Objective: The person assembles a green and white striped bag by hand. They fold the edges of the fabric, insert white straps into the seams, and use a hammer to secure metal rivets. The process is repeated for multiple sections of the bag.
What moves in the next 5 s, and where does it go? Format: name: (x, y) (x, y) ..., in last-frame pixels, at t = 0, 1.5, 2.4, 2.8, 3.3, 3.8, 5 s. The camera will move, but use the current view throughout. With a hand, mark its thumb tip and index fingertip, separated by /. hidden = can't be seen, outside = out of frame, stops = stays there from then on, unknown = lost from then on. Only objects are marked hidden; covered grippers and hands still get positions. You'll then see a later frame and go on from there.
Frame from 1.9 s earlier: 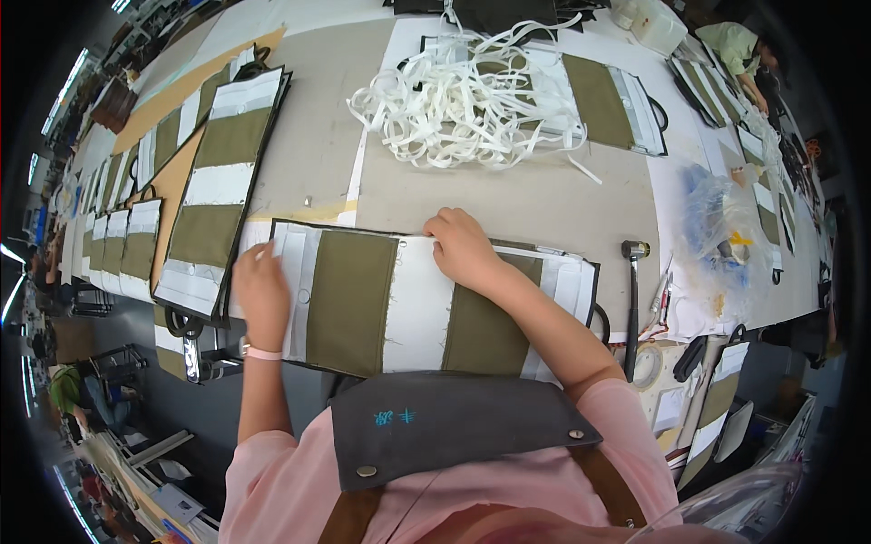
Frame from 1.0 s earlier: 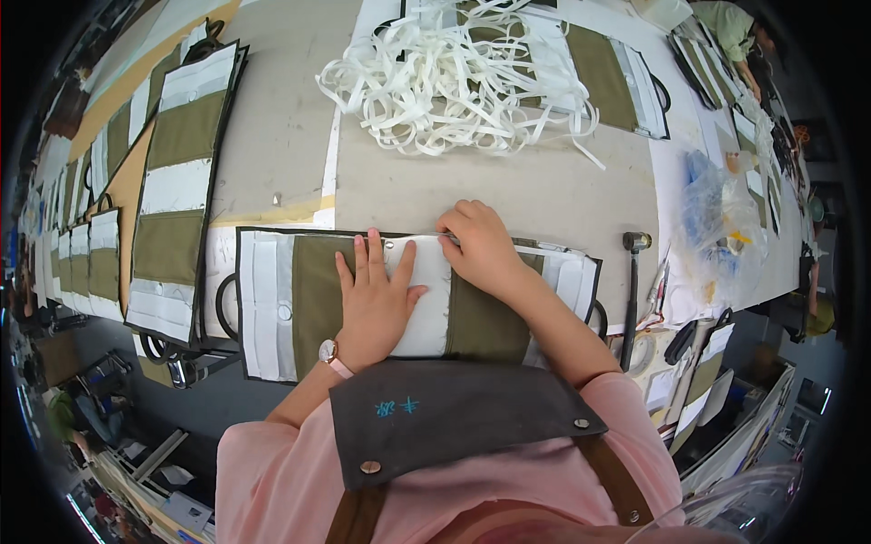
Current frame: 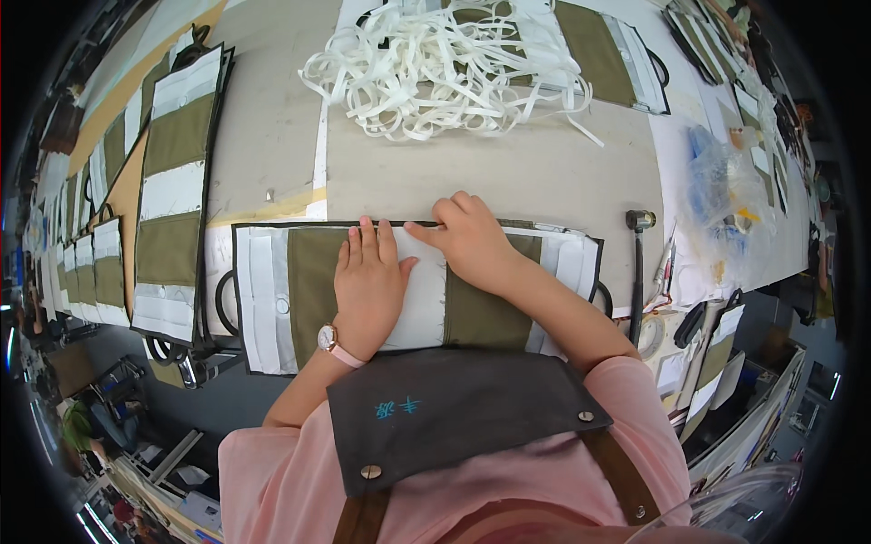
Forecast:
left hand: (406, 258)/(381, 223) (457, 284)/(460, 237) (459, 296)/(469, 246) (455, 293)/(468, 245) (443, 271)/(449, 226) (437, 261)/(450, 223) (435, 262)/(452, 226)
right hand: (441, 240)/(417, 226) (481, 231)/(480, 222) (492, 232)/(483, 214) (502, 232)/(494, 222) (518, 239)/(513, 228) (519, 245)/(512, 233) (499, 248)/(491, 223)

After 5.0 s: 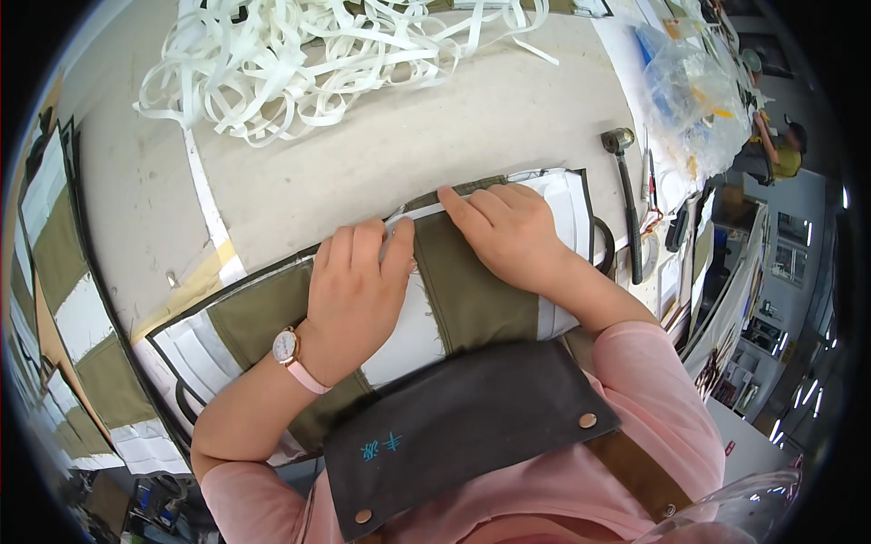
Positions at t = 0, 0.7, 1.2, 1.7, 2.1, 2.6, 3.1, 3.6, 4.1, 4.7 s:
left hand: (399, 268)/(407, 220) (410, 278)/(406, 225) (409, 279)/(420, 229) (398, 274)/(412, 226) (405, 271)/(410, 223) (406, 274)/(415, 222) (403, 277)/(413, 221) (410, 275)/(414, 220) (410, 280)/(403, 223) (379, 258)/(385, 214)
right hand: (470, 223)/(453, 198) (451, 209)/(445, 196) (445, 216)/(445, 197) (446, 208)/(451, 201) (510, 213)/(512, 201) (507, 210)/(499, 190) (497, 212)/(480, 194) (480, 229)/(459, 206) (455, 212)/(431, 197) (427, 230)/(418, 225)

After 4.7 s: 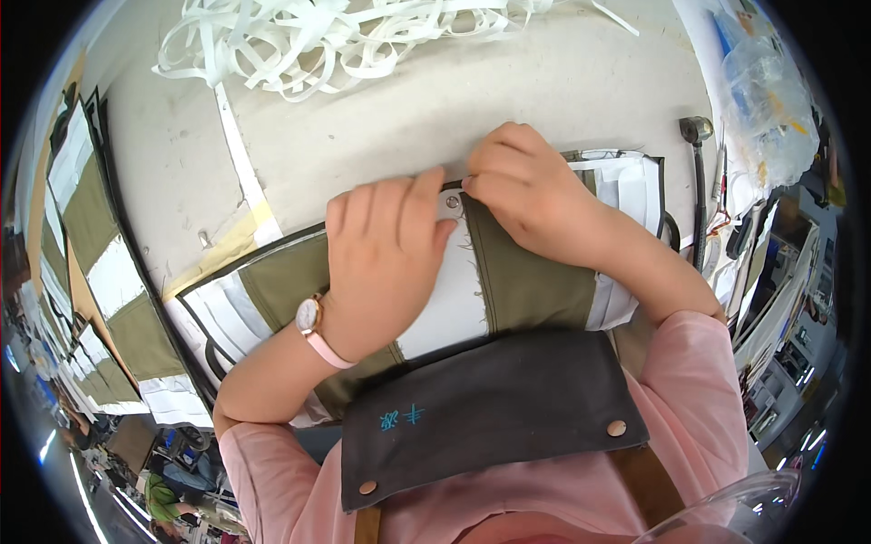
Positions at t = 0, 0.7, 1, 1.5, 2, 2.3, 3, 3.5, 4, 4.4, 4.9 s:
green and white striped bag panel: (431, 269) (432, 270) (435, 269) (439, 268) (440, 275) (446, 273) (443, 275) (446, 272) (451, 267) (446, 270) (456, 270)
left hand: (431, 225)/(440, 178) (436, 226)/(454, 195) (438, 232)/(460, 192) (458, 235)/(468, 190) (494, 245)/(481, 192) (510, 241)/(506, 187) (495, 239)/(492, 182) (496, 232)/(514, 187) (524, 228)/(540, 179) (503, 227)/(516, 179) (520, 232)/(534, 185)
right hand: (485, 199)/(477, 194) (498, 216)/(486, 201) (519, 188)/(508, 172) (524, 215)/(522, 201) (537, 192)/(532, 177) (547, 189)/(543, 177) (549, 200)/(521, 172) (573, 171)/(560, 160) (561, 179)/(563, 171) (575, 198)/(563, 181) (584, 172)/(577, 160)

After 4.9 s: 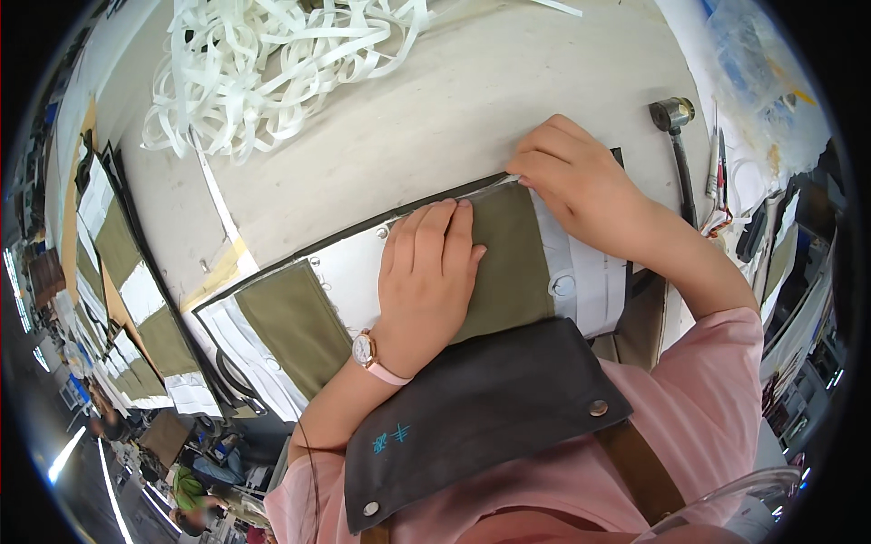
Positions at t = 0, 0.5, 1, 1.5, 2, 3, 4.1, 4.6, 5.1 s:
green and white striped bag panel: (396, 290) (400, 286) (396, 288) (389, 286) (385, 286) (384, 288) (401, 310) (397, 307) (394, 304)
black-handled hammer: (683, 173) (683, 173) (683, 173) (683, 173) (683, 173) (683, 173) (659, 189) (670, 185) (668, 159)
left hand: (470, 249)/(471, 203) (489, 238)/(508, 187) (483, 237)/(490, 186) (505, 238)/(509, 182) (505, 228)/(524, 178) (504, 223)/(534, 180) (446, 236)/(442, 181) (441, 237)/(439, 185) (438, 244)/(432, 190)
right hand: (532, 182)/(517, 171) (524, 169)/(522, 165) (552, 205)/(540, 191) (562, 189)/(549, 168) (570, 205)/(564, 188) (576, 219)/(565, 175) (651, 173)/(660, 182) (662, 179)/(659, 194) (626, 161)/(645, 179)

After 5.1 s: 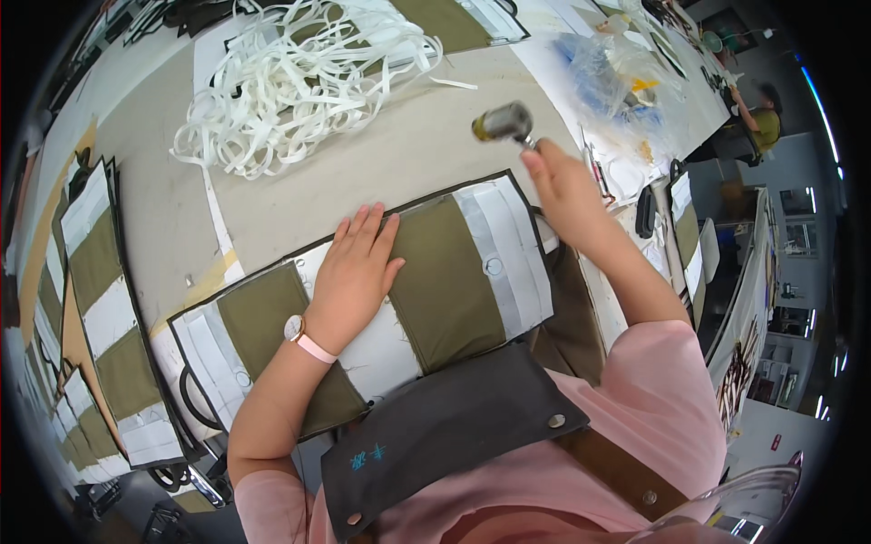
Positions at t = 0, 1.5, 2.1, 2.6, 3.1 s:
black-handled hammer: (543, 160) (409, 171) (338, 229) (226, 279) (236, 287)
left hand: (392, 262)/(387, 216) (261, 292)/(258, 272) (235, 273)/(233, 270) (192, 312)/(189, 301) (182, 313)/(180, 297)
right hand: (513, 165)/(533, 181) (390, 180)/(437, 184) (324, 235)/(360, 227) (216, 280)/(251, 268) (225, 293)/(253, 278)

